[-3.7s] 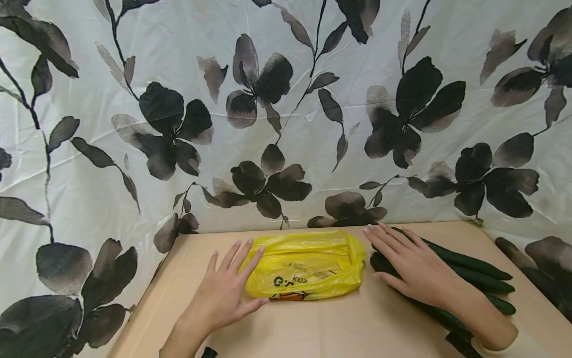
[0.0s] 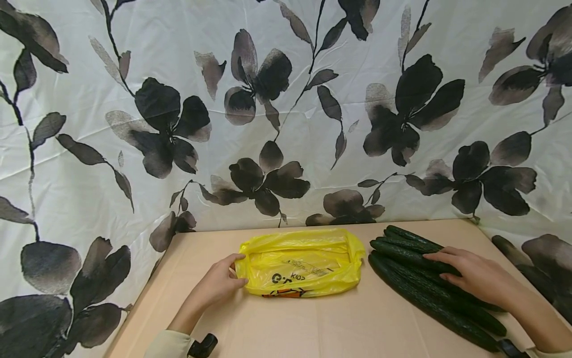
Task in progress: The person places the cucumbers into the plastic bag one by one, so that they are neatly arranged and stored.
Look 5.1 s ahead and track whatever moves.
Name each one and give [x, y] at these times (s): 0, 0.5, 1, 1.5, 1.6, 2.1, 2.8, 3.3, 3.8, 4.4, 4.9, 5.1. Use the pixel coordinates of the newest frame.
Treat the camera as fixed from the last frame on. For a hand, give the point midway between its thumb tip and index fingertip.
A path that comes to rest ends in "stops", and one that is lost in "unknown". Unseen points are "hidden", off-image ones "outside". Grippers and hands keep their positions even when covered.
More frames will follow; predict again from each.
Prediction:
right hand: [433, 271] [437, 273] [435, 273] [432, 273] [432, 273] [431, 273] [432, 273] [433, 274] [434, 276] [429, 270] [423, 264] [421, 262]

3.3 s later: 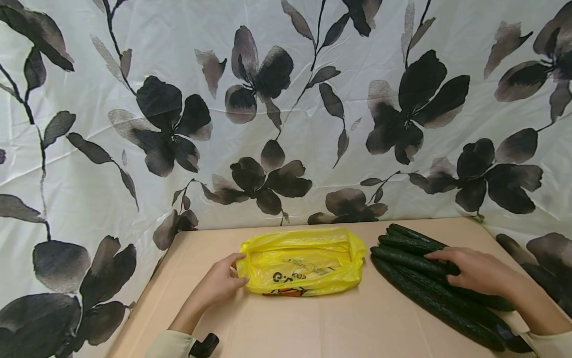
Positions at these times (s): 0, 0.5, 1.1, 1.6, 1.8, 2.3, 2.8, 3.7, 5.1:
dark green cucumber: [439, 272] [439, 273] [437, 267] [434, 264] [432, 262] [424, 258] [412, 252] [383, 237] [335, 226]
right hand: [436, 271] [437, 274] [432, 268] [426, 261] [424, 259] [414, 253] [400, 248] [376, 238] [334, 230]

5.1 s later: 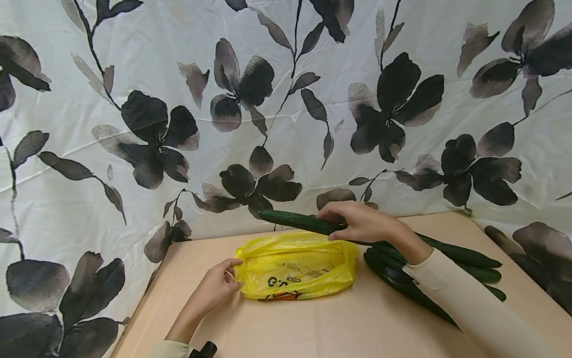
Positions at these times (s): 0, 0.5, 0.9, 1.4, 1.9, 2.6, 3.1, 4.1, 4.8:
dark green cucumber: [322, 227] [306, 228] [295, 230] [289, 237] [292, 246] [293, 256] [295, 265] [300, 275] [303, 278]
right hand: [322, 231] [308, 232] [298, 234] [292, 241] [294, 251] [296, 260] [299, 269] [302, 277] [308, 274]

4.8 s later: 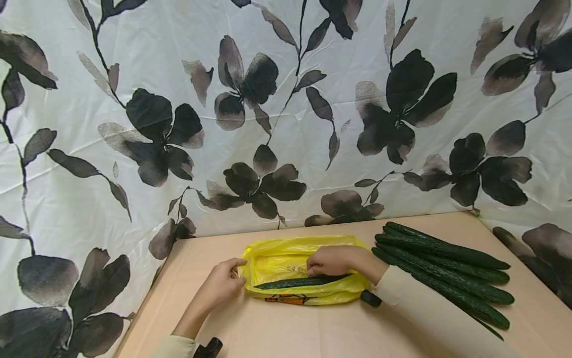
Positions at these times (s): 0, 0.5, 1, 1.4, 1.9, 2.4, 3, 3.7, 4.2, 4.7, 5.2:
right hand: [309, 278] [311, 273] [325, 267] [342, 267] [363, 269] [380, 274] [394, 276] [415, 267] [426, 256] [433, 247] [435, 245]

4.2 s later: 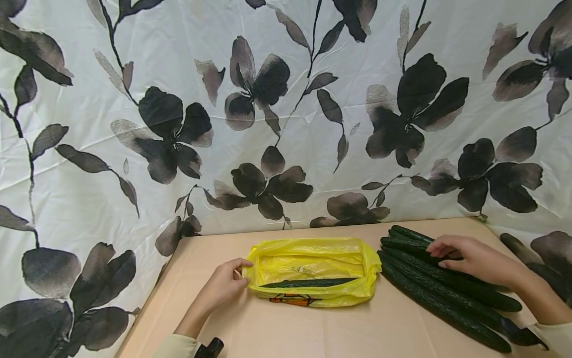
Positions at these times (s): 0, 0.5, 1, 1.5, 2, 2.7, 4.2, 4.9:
dark green cucumber: [433, 262] [433, 262] [433, 262] [433, 262] [432, 255] [433, 251] [410, 243] [391, 241]
right hand: [434, 260] [441, 252] [443, 250] [444, 253] [442, 258] [439, 255] [412, 251] [393, 247]

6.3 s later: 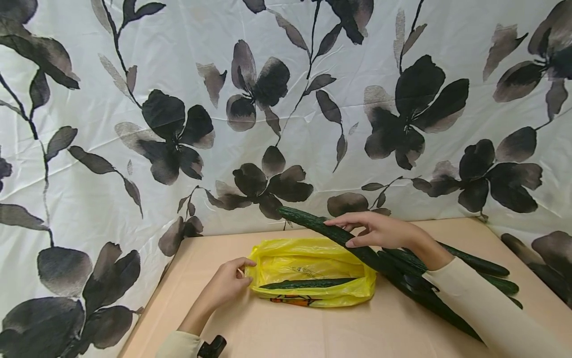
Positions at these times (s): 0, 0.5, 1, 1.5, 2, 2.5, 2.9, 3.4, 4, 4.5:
dark green cucumber: [338, 235] [316, 235] [305, 241] [307, 250] [311, 261] [312, 267] stops
right hand: [336, 235] [316, 233] [306, 240] [307, 251] [310, 261] [308, 270] [307, 271] [306, 274] [306, 275] [305, 269]

